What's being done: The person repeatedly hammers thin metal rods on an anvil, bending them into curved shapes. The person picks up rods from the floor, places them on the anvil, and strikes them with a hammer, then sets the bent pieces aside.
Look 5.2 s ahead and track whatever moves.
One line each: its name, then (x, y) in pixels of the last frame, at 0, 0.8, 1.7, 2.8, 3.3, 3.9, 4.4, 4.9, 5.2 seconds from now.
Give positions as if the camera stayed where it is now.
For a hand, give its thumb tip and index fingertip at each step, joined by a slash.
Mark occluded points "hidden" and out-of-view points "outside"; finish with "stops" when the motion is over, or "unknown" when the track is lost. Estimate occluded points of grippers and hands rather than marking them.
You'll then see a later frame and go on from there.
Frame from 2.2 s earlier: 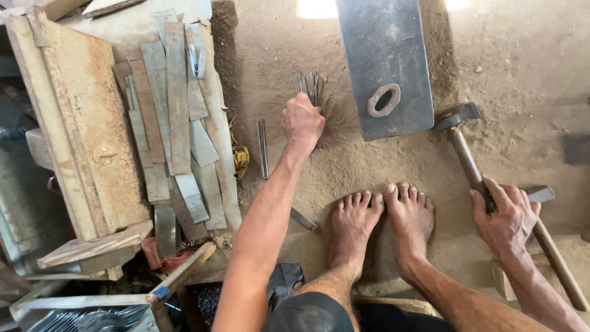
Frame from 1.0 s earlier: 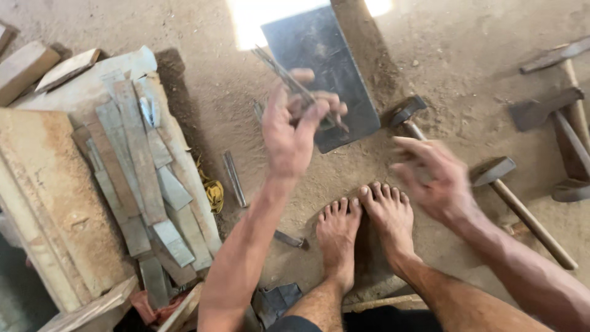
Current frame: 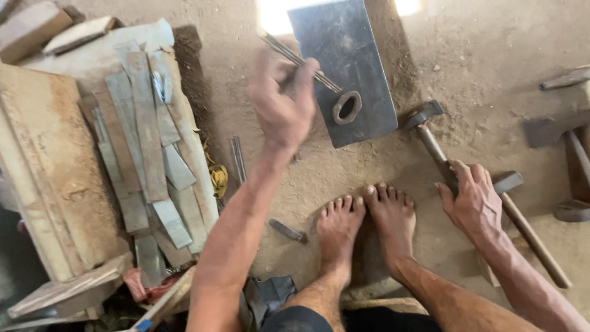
wooden-handled hammer: (436, 150) (414, 149) (396, 154) (449, 165) (392, 152) (450, 192) (425, 159) (391, 153) (398, 165)
bunch of thin metal rods: (301, 63) (334, 79) (332, 80) (335, 80) (329, 77) (334, 79) stops
left hand: (313, 66)/(301, 53) (335, 73)/(323, 58) (335, 73)/(323, 61) (335, 75)/(323, 64) (337, 75)/(324, 65) (340, 77)/(326, 66) (341, 78)/(328, 67) (339, 77)/(332, 72) (343, 77)/(333, 71)
right hand: (440, 187)/(455, 164) (440, 194)/(449, 194) (437, 192)/(441, 197) (443, 191)/(443, 189) (444, 188)/(447, 202) (427, 203)/(435, 203) (438, 190)/(443, 194) (437, 192)/(445, 194) (435, 191)/(443, 202)

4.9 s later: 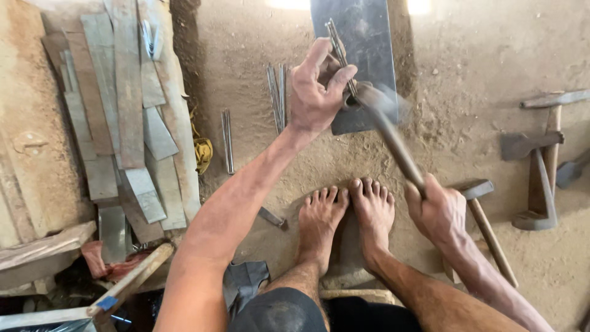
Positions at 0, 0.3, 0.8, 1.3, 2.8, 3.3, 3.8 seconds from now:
wooden-handled hammer: (395, 146) (405, 158) (440, 186) (393, 136) (419, 102) (433, 122) (420, 114)
bunch of thin metal rods: (343, 61) (345, 63) (349, 66) (346, 60) (340, 7) (237, 98) (219, 140)
left hand: (351, 62)/(343, 57) (355, 63)/(345, 56) (357, 67)/(346, 60) (355, 67)/(346, 63) (350, 7)/outside (251, 102)/(238, 89) (224, 132)/(217, 118)
right hand: (420, 191)/(426, 194) (420, 189)/(425, 201) (418, 195)/(425, 197) (407, 185)/(421, 195) (410, 151)/(424, 130) (426, 156)/(443, 147) (412, 134)/(434, 132)

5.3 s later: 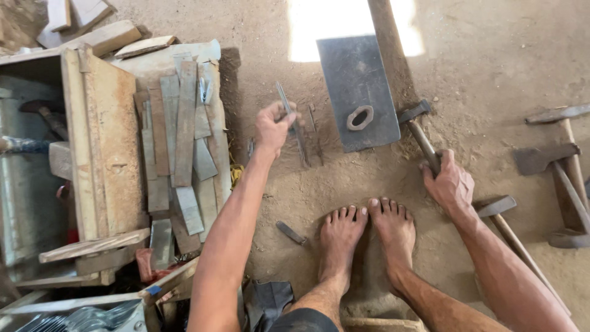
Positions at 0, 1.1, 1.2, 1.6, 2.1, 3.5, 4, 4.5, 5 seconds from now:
wooden-handled hammer: (423, 143) (419, 138) (423, 142) (438, 149) (394, 155) (423, 176) (410, 155) (394, 154) (446, 186)
bunch of thin metal rods: (291, 120) (350, 88) (347, 85) (341, 98) (340, 94) (347, 98) (347, 96) (343, 93) (348, 96)
left hand: (294, 111)/(297, 103) (357, 90)/(356, 85) (355, 83)/(354, 80) (343, 94)/(338, 82) (346, 93)/(342, 86) (350, 95)/(344, 87) stops
right hand: (423, 166)/(442, 156) (405, 142)/(415, 125) (420, 162)/(435, 141) (450, 183)/(461, 170) (405, 181)/(415, 187) (415, 188)/(424, 191) (417, 187)/(423, 196) (409, 190)/(422, 202) (428, 201)/(435, 192)

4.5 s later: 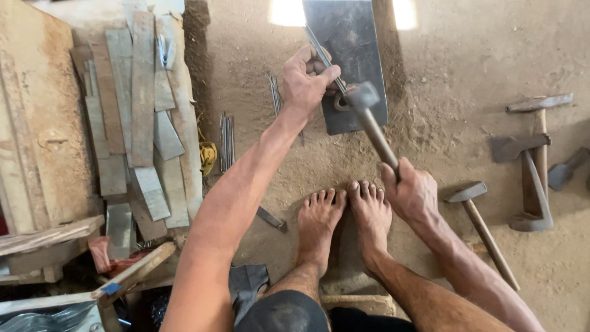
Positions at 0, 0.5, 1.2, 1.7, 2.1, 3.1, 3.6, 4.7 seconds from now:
wooden-handled hammer: (376, 136) (429, 173) (386, 133) (420, 175) (385, 128) (416, 149) (382, 133) (422, 128)
bunch of thin metal rods: (327, 65) (333, 69) (333, 64) (334, 67) (334, 65) (337, 67) (337, 65) (330, 38)
left hand: (336, 68)/(331, 59) (336, 68)/(331, 60) (339, 67)/(332, 64) (338, 66)/(330, 65) (341, 66)/(332, 68) (343, 69)/(338, 67) (347, 71)/(336, 75) (338, 42)/(333, 37)
right hand: (388, 173)/(399, 185) (411, 188)/(417, 179) (396, 174)/(403, 188) (404, 171)/(403, 189) (397, 173)/(408, 186) (404, 170)/(409, 174) (392, 172)/(405, 185) (418, 166)/(424, 179)

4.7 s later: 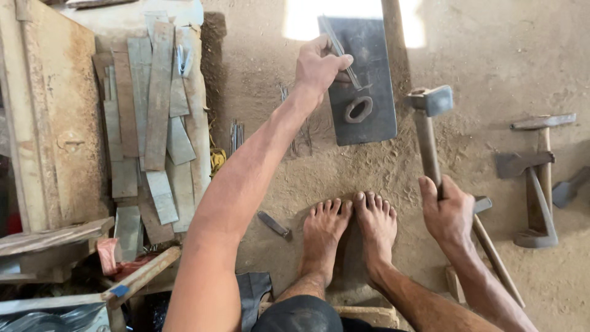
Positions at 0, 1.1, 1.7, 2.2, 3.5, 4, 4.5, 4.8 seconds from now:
wooden-handled hammer: (428, 143) (423, 123) (421, 162) (421, 163) stops
bunch of thin metal rods: (341, 53) (342, 47) (227, 144) (233, 147) hidden hidden (266, 140) (266, 140)
bunch of thin metal rods: hidden hidden (287, 120) (287, 120) (286, 124) (287, 124) (271, 113) (302, 68)
left hand: (348, 57)/(343, 53) (347, 52)/(345, 46) (237, 140)/(234, 134) (242, 148)/(239, 136) (280, 118)/(279, 119) (285, 114)/(284, 117) (276, 107)/(278, 99) (307, 74)/(308, 59)
right hand: (423, 180)/(430, 193) (415, 166)/(434, 137) (420, 198)/(434, 183) (420, 199)/(437, 183) (419, 203)/(435, 181) stops

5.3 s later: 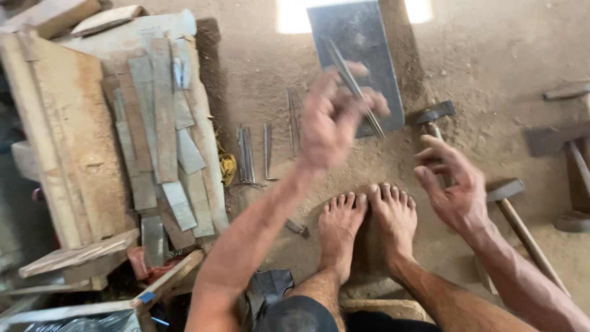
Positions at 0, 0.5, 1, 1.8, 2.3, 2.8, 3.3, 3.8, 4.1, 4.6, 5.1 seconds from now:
wooden-handled hammer: (436, 140) (436, 140) (446, 156) (408, 141) (499, 198) (418, 134) (495, 212) (427, 133) (418, 127) (492, 214) (426, 149)
bunch of thin metal rods: (354, 88) (368, 117) (323, 57) (340, 78) stops
left hand: (365, 101)/(364, 80) (373, 121)/(377, 118) (323, 49)/(320, 40) (340, 70)/(334, 61) (340, 68)/(334, 60) (340, 68)/(334, 60) (341, 67)/(334, 60) (342, 66)/(334, 62) (343, 68)/(337, 65) (343, 69)/(338, 69) (345, 70)/(341, 74)
right hand: (422, 171)/(430, 142) (398, 174)/(397, 155) (448, 180)/(462, 167) (423, 173)/(432, 182) (430, 167)/(438, 178) (439, 179)/(441, 188) (457, 199)/(452, 200) (433, 169)/(439, 176) (440, 175)/(444, 185) (436, 190)/(433, 191) (434, 174)/(442, 180)

